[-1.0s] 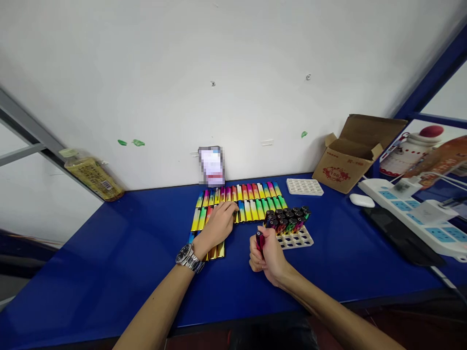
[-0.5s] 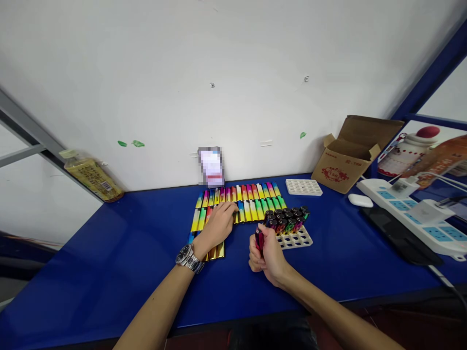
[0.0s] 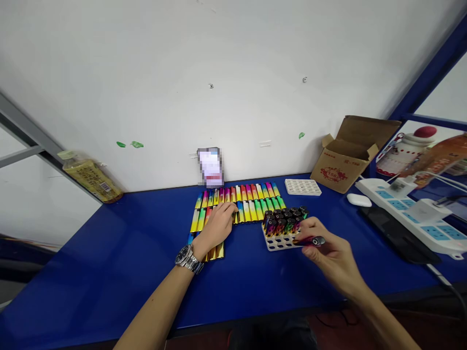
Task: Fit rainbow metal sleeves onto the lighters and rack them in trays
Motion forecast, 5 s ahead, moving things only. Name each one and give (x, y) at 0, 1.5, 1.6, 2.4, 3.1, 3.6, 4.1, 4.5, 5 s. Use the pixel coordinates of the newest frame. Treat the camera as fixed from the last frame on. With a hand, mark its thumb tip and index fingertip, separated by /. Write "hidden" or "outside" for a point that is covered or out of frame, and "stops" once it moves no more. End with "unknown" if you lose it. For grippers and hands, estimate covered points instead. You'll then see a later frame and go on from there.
white perforated lighter tray: (287, 239) (286, 239) (283, 239) (258, 244) stops
magenta and gold lighter: (309, 241) (273, 228) stops
blue and gold lighter: (220, 251) (220, 251) (220, 251) (220, 251) (222, 251) (224, 248) (233, 253) (243, 248) (246, 249)
left hand: (229, 214)/(239, 213) (229, 212)/(239, 210) (228, 210)/(237, 208) (202, 203)/(206, 199) (204, 205)/(207, 204) stops
right hand: (300, 244)/(296, 239) (295, 248)/(296, 216) (292, 249)/(293, 216) (264, 253)/(272, 240) (220, 258)/(229, 256) (223, 257)/(221, 254) (229, 243)/(235, 267) (239, 230)/(245, 262) (241, 231)/(248, 261)

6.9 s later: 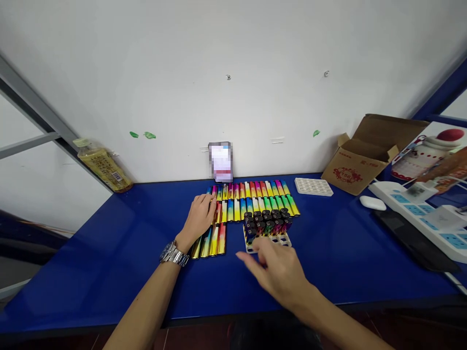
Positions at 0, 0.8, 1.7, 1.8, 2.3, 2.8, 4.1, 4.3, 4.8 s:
red and gold lighter: (222, 239) (225, 242) (227, 252) (235, 253) (247, 260) (252, 252) (271, 238) (267, 237) (263, 237)
right hand: (239, 255)/(248, 254) (225, 257)/(230, 250) (225, 269)/(232, 269) (227, 265)/(233, 268) (241, 238)/(248, 274) (248, 232)/(254, 267) (273, 240)/(270, 241) (268, 237)/(265, 233) (267, 237)/(263, 235)

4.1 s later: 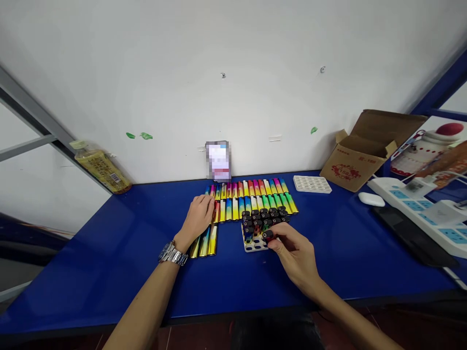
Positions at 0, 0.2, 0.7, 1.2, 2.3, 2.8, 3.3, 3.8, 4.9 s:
red and gold lighter: (268, 236) (264, 235) (261, 236) stops
silver and gold lighter: (212, 241) (212, 241) (212, 241) (212, 241) (220, 246) (268, 234) (286, 235) (287, 235) (269, 238)
right hand: (270, 239)/(267, 240) (266, 236)/(262, 232) (264, 236)/(261, 234) (258, 238)/(265, 247) (226, 256)/(223, 234) (260, 239)/(259, 242) (282, 219)/(286, 246) (283, 221)/(286, 247) (272, 240)/(263, 232)

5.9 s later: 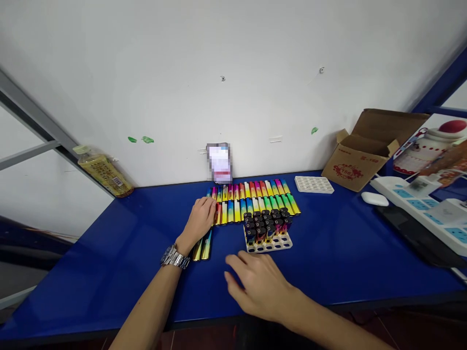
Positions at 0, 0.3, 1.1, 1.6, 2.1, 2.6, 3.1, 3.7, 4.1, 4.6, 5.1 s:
blue and gold lighter: (207, 246) (209, 245) (246, 248) (295, 236) (292, 237) (284, 241) (285, 235) (281, 232) stops
blue and gold lighter: (198, 250) (198, 250) (198, 250) (198, 250) (198, 250) (198, 250) (198, 250) (198, 250) (198, 250) (198, 250) (218, 240)
left hand: (215, 202)/(218, 205) (213, 201)/(217, 204) (214, 202)/(218, 203) (214, 201)/(218, 204) (214, 201)/(218, 204) (214, 201)/(218, 204) (214, 201)/(218, 204) (214, 199)/(216, 202) (217, 164)/(217, 170) (205, 219)/(195, 222) (230, 244)/(224, 244)
right hand: (231, 270)/(231, 268) (205, 261)/(210, 247) (244, 260)/(241, 258) (292, 220)/(296, 247) (288, 224)/(292, 247) (285, 230)/(277, 239) (288, 237)/(279, 232) (279, 240)/(284, 252) (265, 267)/(272, 280) (271, 262)/(283, 285) (266, 266)/(265, 280)

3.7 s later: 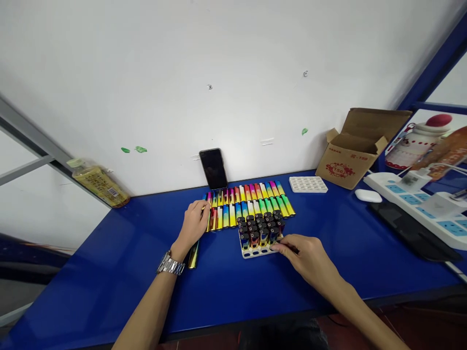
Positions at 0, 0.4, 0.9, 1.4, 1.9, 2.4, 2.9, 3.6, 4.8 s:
blue and gold lighter: (193, 256) (193, 256) (193, 256) (210, 247) (272, 257) (302, 219) (301, 223) (299, 225) (285, 233)
left hand: (208, 205)/(211, 208) (209, 170)/(210, 175) (199, 225)/(190, 230) (223, 250)/(218, 251) (279, 271)/(273, 276) (208, 209)/(211, 221) stops
right hand: (272, 243)/(278, 255) (258, 271)/(267, 285) (264, 266)/(277, 289) (258, 271)/(258, 285) (279, 251)/(268, 258) (302, 200)/(300, 225) (297, 208)/(302, 233) (294, 211)/(299, 234) (288, 233)/(284, 233)

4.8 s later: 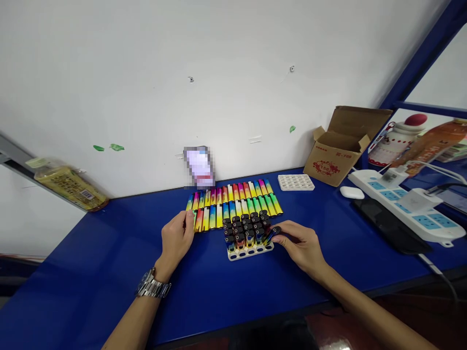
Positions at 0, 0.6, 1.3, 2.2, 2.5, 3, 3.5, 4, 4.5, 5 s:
green and gold lighter: (277, 203) (277, 203) (283, 201) (288, 206) (289, 205) (289, 206) (260, 233) (233, 246) (230, 248) (239, 245)
right hand: (274, 234)/(270, 234) (272, 232)/(272, 243) (282, 203)/(284, 203) (285, 198)/(288, 213) (286, 198)/(288, 212) (289, 190)/(284, 208) (257, 234)/(249, 228) (228, 253)/(222, 252) (227, 258)/(219, 261) (230, 253)/(222, 248)

